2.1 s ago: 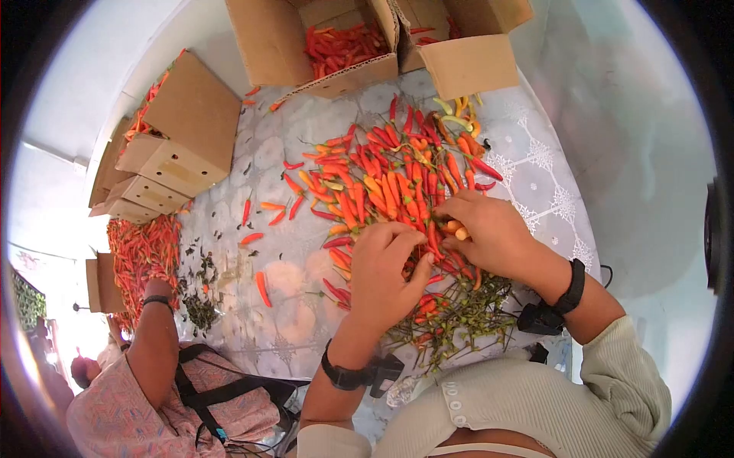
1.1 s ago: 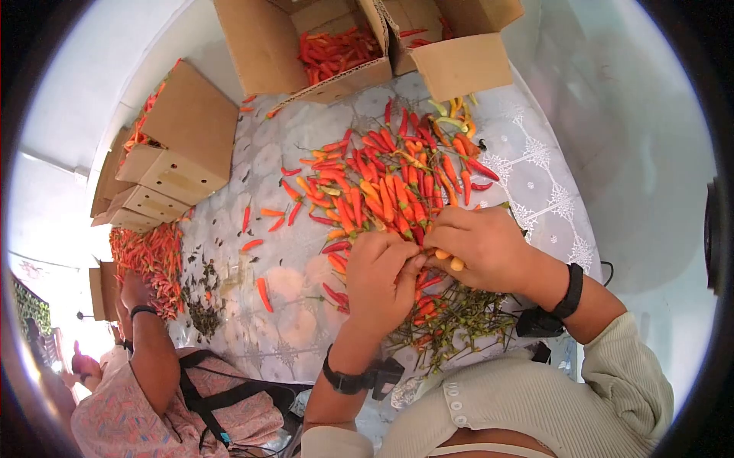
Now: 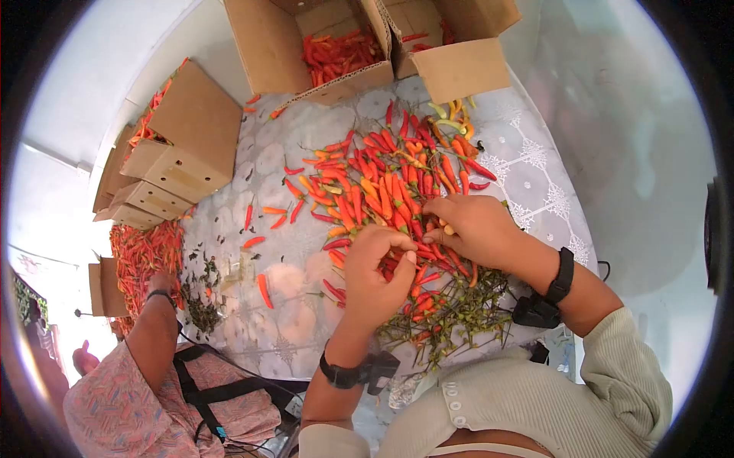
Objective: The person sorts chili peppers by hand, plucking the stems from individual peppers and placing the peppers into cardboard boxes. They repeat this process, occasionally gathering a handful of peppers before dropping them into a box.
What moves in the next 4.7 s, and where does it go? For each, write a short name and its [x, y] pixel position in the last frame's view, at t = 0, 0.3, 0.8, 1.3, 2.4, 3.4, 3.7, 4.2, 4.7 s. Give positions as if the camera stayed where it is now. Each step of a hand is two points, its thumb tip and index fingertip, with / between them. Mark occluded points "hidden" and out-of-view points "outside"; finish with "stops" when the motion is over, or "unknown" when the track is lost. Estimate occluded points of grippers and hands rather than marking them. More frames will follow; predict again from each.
handful of orange and red chili peppers: [446, 228] [451, 239] [451, 247] [448, 244] [452, 256] [459, 254] [461, 222] [449, 235] [445, 242]
left hand: [410, 255]/[409, 248] [417, 254]/[409, 245] [421, 251]/[408, 241] [420, 250]/[409, 243] [423, 253]/[415, 245] [416, 277]/[408, 276] [403, 264]/[397, 246] [409, 244]/[393, 231] [406, 246]/[398, 235]
right hand: [433, 237]/[432, 213] [438, 256]/[440, 238] [440, 267]/[449, 243] [442, 248]/[442, 230] [437, 255]/[432, 242] [434, 283]/[433, 269] [430, 237]/[430, 222] [438, 239]/[430, 225] [444, 242]/[431, 229]

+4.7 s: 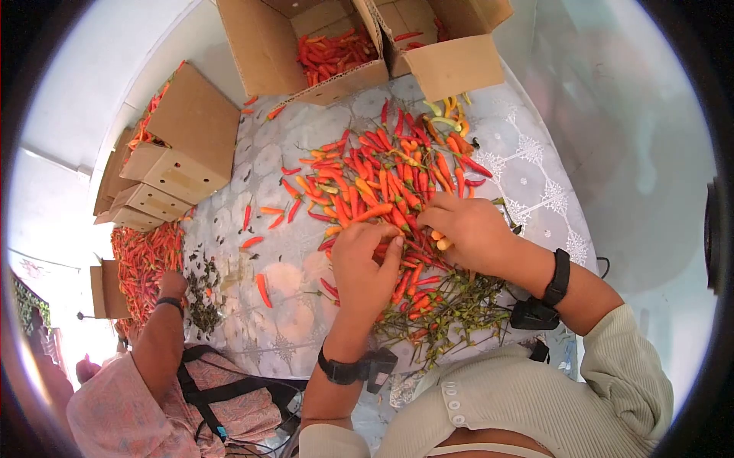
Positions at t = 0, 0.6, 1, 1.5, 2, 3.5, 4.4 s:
handful of orange and red chili peppers: [440, 239] [454, 241] [445, 254] [444, 260] [453, 245] [448, 246] [454, 225]
left hand: [402, 244]/[393, 233] [411, 247]/[400, 240] [410, 246]/[398, 243] [411, 254]/[402, 256] [411, 266]/[406, 271] [416, 247]/[405, 235] [383, 236]/[376, 235]
right hand: [439, 239]/[426, 226] [415, 248]/[419, 226] [417, 266]/[423, 245] [419, 273]/[419, 251] [425, 276]/[422, 263] [426, 253]/[426, 236] [430, 229]/[429, 209]

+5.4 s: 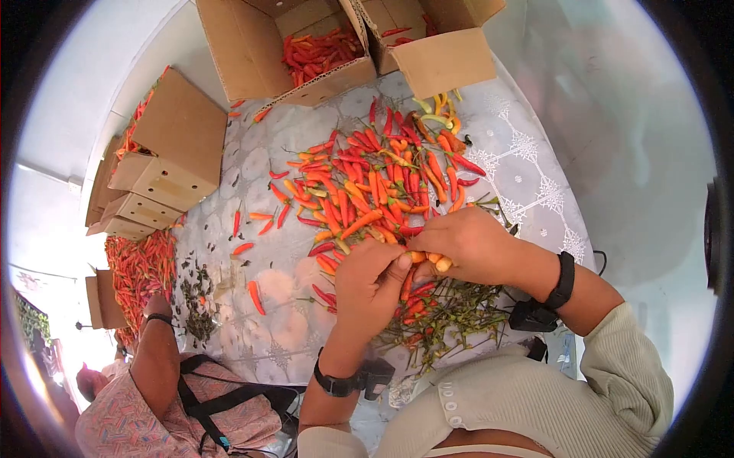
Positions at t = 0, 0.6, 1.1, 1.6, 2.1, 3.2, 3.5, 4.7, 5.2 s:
handful of orange and red chili peppers: [438, 261] [444, 278] [439, 237] [436, 234] [436, 235] [452, 234] [449, 239] [458, 214] [450, 209]
left hand: [409, 256]/[402, 255] [414, 276]/[402, 281] [410, 287]/[410, 284] [406, 263]/[400, 252] [404, 249]/[389, 237] [410, 257]/[403, 250] [403, 255]/[398, 247] [439, 291]/[421, 280] [393, 249]/[379, 241]
right hand: [421, 276]/[422, 252] [419, 298]/[428, 275] [417, 255]/[430, 236] [422, 251]/[430, 228] [421, 244]/[422, 229] [416, 255]/[417, 232] [413, 261]/[418, 241] [438, 213]/[432, 203] [418, 217]/[425, 213]

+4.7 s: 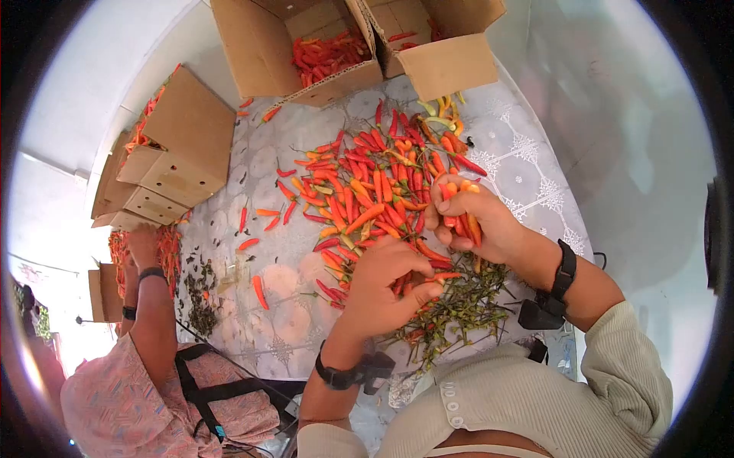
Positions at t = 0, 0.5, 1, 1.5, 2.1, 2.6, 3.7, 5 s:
handful of orange and red chili peppers: [459, 210] [451, 204] [449, 212] [450, 206] [444, 234] [449, 211] [447, 211] [443, 229]
long orange chili pepper: [367, 216] [367, 216] [367, 216] [367, 216] [367, 216] [367, 216] [369, 214] [380, 165]
left hand: [440, 283]/[423, 273] [396, 244]/[383, 237] [392, 242]/[383, 242] [412, 254]/[403, 246] [419, 257]/[405, 255] [417, 275]/[411, 270] [362, 237]/[353, 236] [413, 251]/[401, 250]
right hand: [440, 208]/[434, 198] [421, 212]/[428, 209] [414, 223]/[426, 224] [425, 228]/[420, 209] [413, 263]/[416, 245] [423, 230]/[422, 224] [416, 224]/[431, 227] [410, 255]/[417, 247]

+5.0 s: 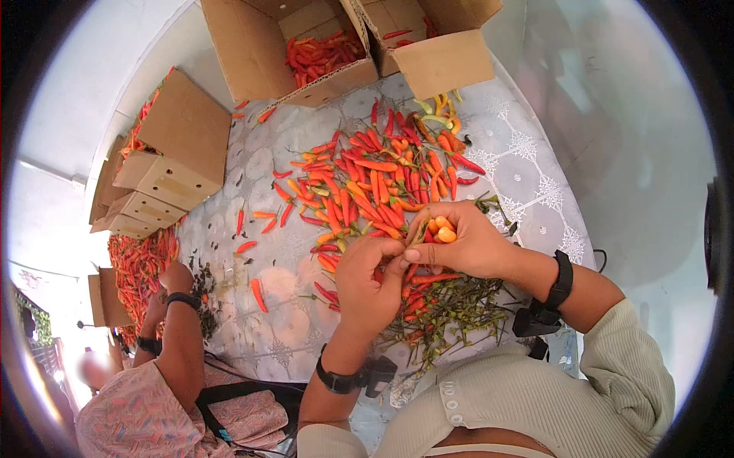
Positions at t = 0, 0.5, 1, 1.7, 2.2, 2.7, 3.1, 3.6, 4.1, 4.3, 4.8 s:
handful of orange and red chili peppers: [440, 230] [452, 253] [651, 217] [648, 206] [443, 227] [454, 223] [458, 227] [451, 225] [451, 232] [442, 233] [442, 225]
withered yellowish chili pepper: [416, 228] [429, 261] hidden hidden hidden hidden hidden hidden hidden hidden hidden
left hand: [410, 253]/[398, 252] [416, 290]/[407, 288] [423, 284]/[415, 274] [426, 277]/[419, 270] [445, 292]/[431, 280] [417, 256]/[409, 255] [420, 256]/[410, 256] [426, 257]/[412, 250] [411, 254]/[406, 249] [417, 256]/[406, 255] [416, 261]/[404, 258]
right hand: [408, 258]/[414, 249] [425, 297]/[419, 284] [638, 207]/[638, 213] [638, 192]/[638, 202] [443, 242]/[427, 214] [457, 234]/[461, 213] [460, 240]/[468, 215] [429, 245]/[438, 231] [414, 251]/[420, 230] [409, 258]/[421, 236] [410, 239]/[415, 245]

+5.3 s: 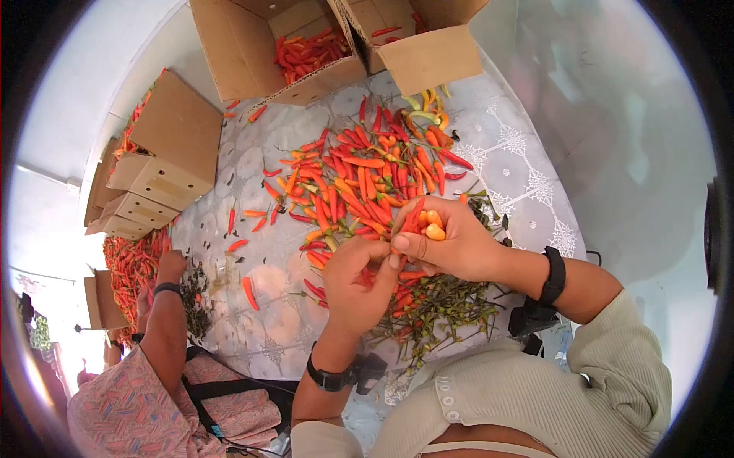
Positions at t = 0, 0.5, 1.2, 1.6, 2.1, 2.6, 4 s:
handful of orange and red chili peppers: [428, 222] [443, 207] [438, 215] [436, 219] [436, 222] [438, 216] [446, 239]
left hand: [395, 256]/[390, 254] [412, 273]/[403, 272] [390, 245]/[382, 240] [391, 250]/[384, 236] [385, 255]/[385, 238] [380, 252]/[378, 241] [376, 252]/[385, 245]
right hand: [396, 236]/[396, 235] [421, 176]/[421, 211] [400, 229]/[408, 227] [399, 233]/[410, 229] [398, 238]/[405, 234] [397, 231]/[398, 222] [413, 257]/[395, 240]

